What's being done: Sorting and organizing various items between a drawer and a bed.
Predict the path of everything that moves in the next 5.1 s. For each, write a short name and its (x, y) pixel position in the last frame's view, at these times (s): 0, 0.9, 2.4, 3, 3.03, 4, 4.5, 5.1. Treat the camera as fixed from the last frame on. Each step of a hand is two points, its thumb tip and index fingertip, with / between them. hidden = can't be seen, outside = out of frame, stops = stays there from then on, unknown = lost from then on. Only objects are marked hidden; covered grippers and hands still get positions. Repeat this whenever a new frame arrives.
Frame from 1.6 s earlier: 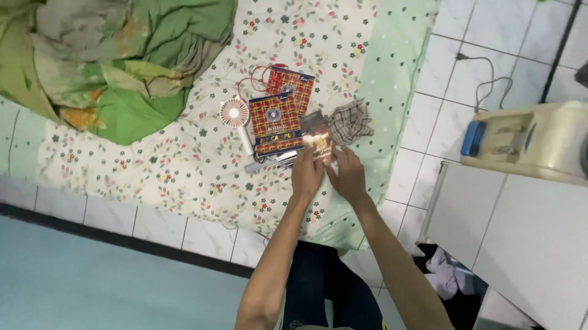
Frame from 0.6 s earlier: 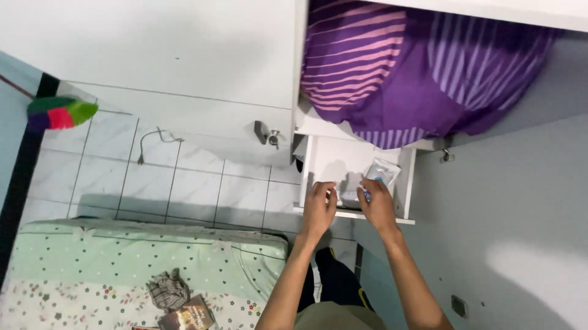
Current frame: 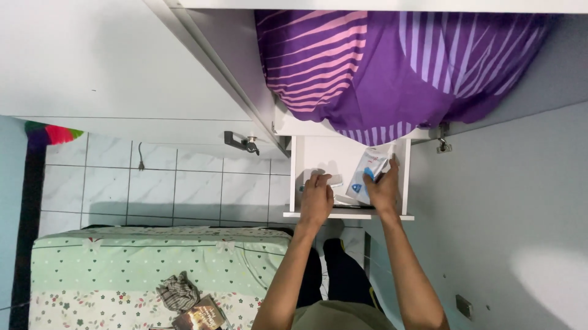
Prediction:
white and blue sachet: (367, 176) (317, 197) (210, 324) outside stops
white comb: (336, 183) (336, 183) (336, 183) (336, 183) (336, 183) (336, 183) (336, 183) (330, 198)
left hand: (327, 187)/(329, 177) (310, 186)/(313, 191) outside outside outside (288, 227)/(290, 222) (318, 205)/(321, 190) (319, 198)/(320, 191)
right hand: (365, 175)/(393, 159) (326, 186)/(325, 188) (204, 315)/(196, 308) (203, 323)/(193, 321) (202, 323)/(192, 320) (299, 215)/(300, 217) (344, 200)/(341, 187) (342, 212)/(342, 211)

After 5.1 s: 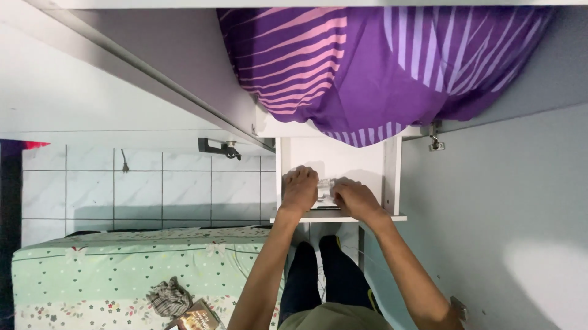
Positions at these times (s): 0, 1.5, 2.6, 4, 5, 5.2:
white comb: (324, 188) (324, 196) (235, 234) (190, 312) (188, 319) (188, 319)
left hand: (313, 188)/(314, 181) (328, 198)/(328, 187) (240, 241)/(234, 236) outside (196, 277)/(195, 271) (216, 251)/(214, 243)
right hand: (337, 201)/(337, 200) (324, 188)/(323, 170) (231, 229)/(238, 233) (199, 309)/(183, 310) (197, 252)/(190, 241) (222, 234)/(217, 222)

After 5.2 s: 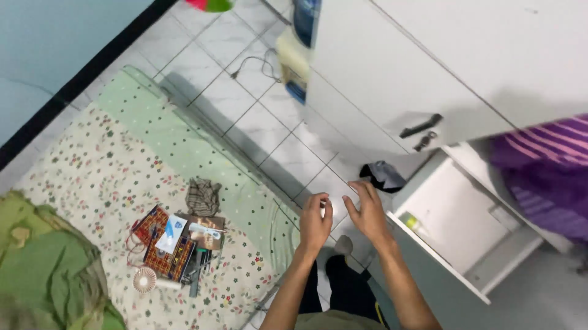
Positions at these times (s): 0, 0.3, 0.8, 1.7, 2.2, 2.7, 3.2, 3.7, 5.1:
small yellow-green bottle with white cap: (412, 221) (412, 221) (421, 221) (438, 222) (405, 218) (263, 219) (222, 220) (220, 211) hidden
left hand: (328, 203)/(328, 196) (414, 217)/(417, 215) (407, 226)/(404, 217) (437, 215)/(438, 213) (390, 205)/(399, 208) (255, 221)/(259, 215) (210, 251)/(215, 248) (206, 245)/(210, 242) (423, 234)/(426, 229)
right hand: (346, 195)/(348, 183) (433, 223)/(432, 217) (431, 239)/(429, 233) (426, 231)/(433, 224) (395, 227)/(393, 218) (262, 227)/(260, 218) (224, 224)/(222, 214) (224, 216)/(222, 202) (435, 245)/(432, 238)

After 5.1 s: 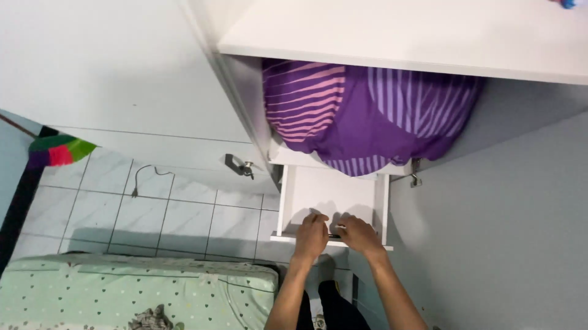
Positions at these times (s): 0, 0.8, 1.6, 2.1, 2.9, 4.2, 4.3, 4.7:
white and blue sachet: hidden hidden hidden (363, 186) (325, 215) (304, 232) (294, 237) (226, 284)
black pencil: (334, 237) hidden (326, 219) (322, 210) (319, 190) (302, 200) (291, 206) (235, 263)
left hand: (325, 226)/(327, 220) (335, 233)/(330, 236) (320, 224)/(313, 229) (316, 218)/(313, 222) (321, 210)/(327, 208) (300, 232)/(299, 220) (289, 236)/(288, 227) (214, 291)/(209, 279)
right hand: (337, 229)/(335, 224) (335, 239)/(336, 239) (348, 178)/(358, 168) (352, 196)/(360, 183) (329, 223)/(335, 207) (312, 228)/(303, 226) (300, 235)/(294, 232) (228, 275)/(228, 283)

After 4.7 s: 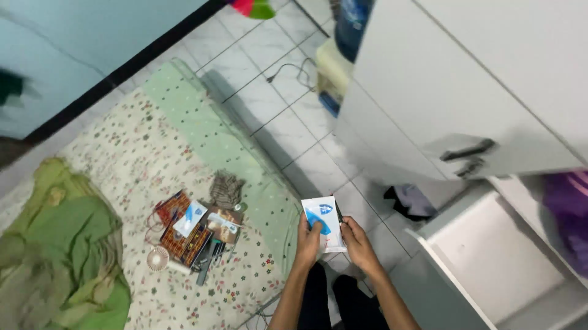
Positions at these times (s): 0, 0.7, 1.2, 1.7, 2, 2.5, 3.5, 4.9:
white and blue sachet: (323, 224) (232, 259) (223, 256) (227, 260) stops
black pencil: (339, 214) (239, 238) (216, 231) (209, 206) stops
checkered cloth: (227, 189) (227, 189) (227, 189) (220, 190) (217, 189) (243, 205) (497, 294) (515, 267)
left hand: (319, 223)/(320, 210) (229, 262)/(226, 261) (220, 262)/(220, 266) (228, 258)/(229, 260) (221, 258)/(222, 256) (229, 217)/(233, 208) (451, 233)/(434, 209) (441, 234)/(423, 219)
right hand: (342, 223)/(335, 228) (241, 245)/(242, 241) (215, 234)/(214, 228) (227, 197)/(225, 175) (225, 181)/(227, 181) (259, 194)/(256, 201) (503, 293)/(509, 292) (438, 253)/(439, 248)

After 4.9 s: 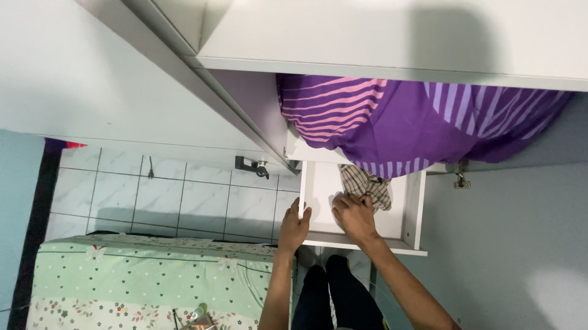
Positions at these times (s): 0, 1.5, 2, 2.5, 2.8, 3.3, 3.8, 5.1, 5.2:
small metal pin: hidden hidden hidden (339, 202) (324, 213) (320, 220) (338, 217) (345, 227) (345, 226)
left hand: (309, 206)/(299, 200) (315, 209)/(297, 194) (316, 210)/(298, 194) (314, 213)/(302, 197) (318, 223)/(317, 214) (324, 220)/(325, 219) (339, 218)/(340, 220) (344, 226)/(345, 230) (344, 225)/(346, 230)
right hand: (334, 211)/(334, 205) (351, 203)/(346, 197) (347, 201)/(346, 196) (345, 209)/(342, 201) (333, 209)/(332, 209) (331, 215)/(330, 214) (344, 216)/(342, 210) (350, 225)/(344, 222) (351, 226)/(345, 223)

